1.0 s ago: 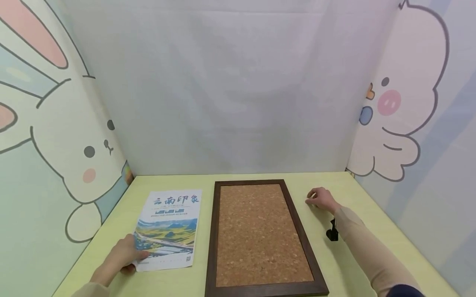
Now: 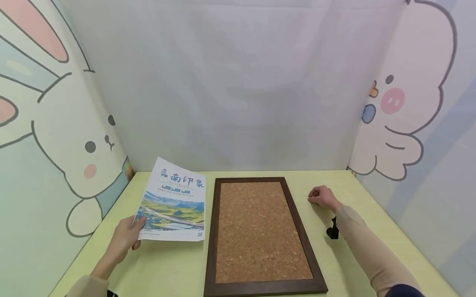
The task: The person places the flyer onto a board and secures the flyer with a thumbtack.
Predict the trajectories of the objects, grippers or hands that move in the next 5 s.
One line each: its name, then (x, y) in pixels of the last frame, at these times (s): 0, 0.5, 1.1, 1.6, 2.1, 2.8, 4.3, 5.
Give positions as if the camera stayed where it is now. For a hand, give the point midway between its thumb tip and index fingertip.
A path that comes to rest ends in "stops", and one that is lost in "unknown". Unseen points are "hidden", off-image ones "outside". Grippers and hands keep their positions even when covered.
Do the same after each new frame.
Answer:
landscape travel flyer: (173, 204) (186, 198) (215, 197) (238, 204) (255, 217) (257, 224) stops
small thumbtack: (309, 198) (309, 199) (310, 199) (310, 199) (310, 199) (310, 199) (255, 184) (253, 185)
left hand: (142, 223) (157, 217) (186, 215) (210, 222) (230, 233) (237, 241) unknown
right hand: (312, 201) (312, 201) (312, 201) (313, 201) (313, 201) (313, 201) (256, 185) (252, 188)

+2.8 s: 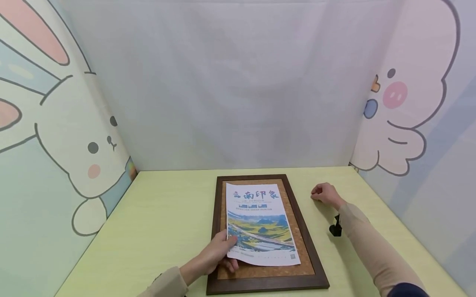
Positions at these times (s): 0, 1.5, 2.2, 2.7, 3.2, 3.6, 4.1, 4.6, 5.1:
small thumbtack: (312, 196) (256, 182) (254, 183) stops
right hand: (314, 198) (257, 183) (254, 186) stops

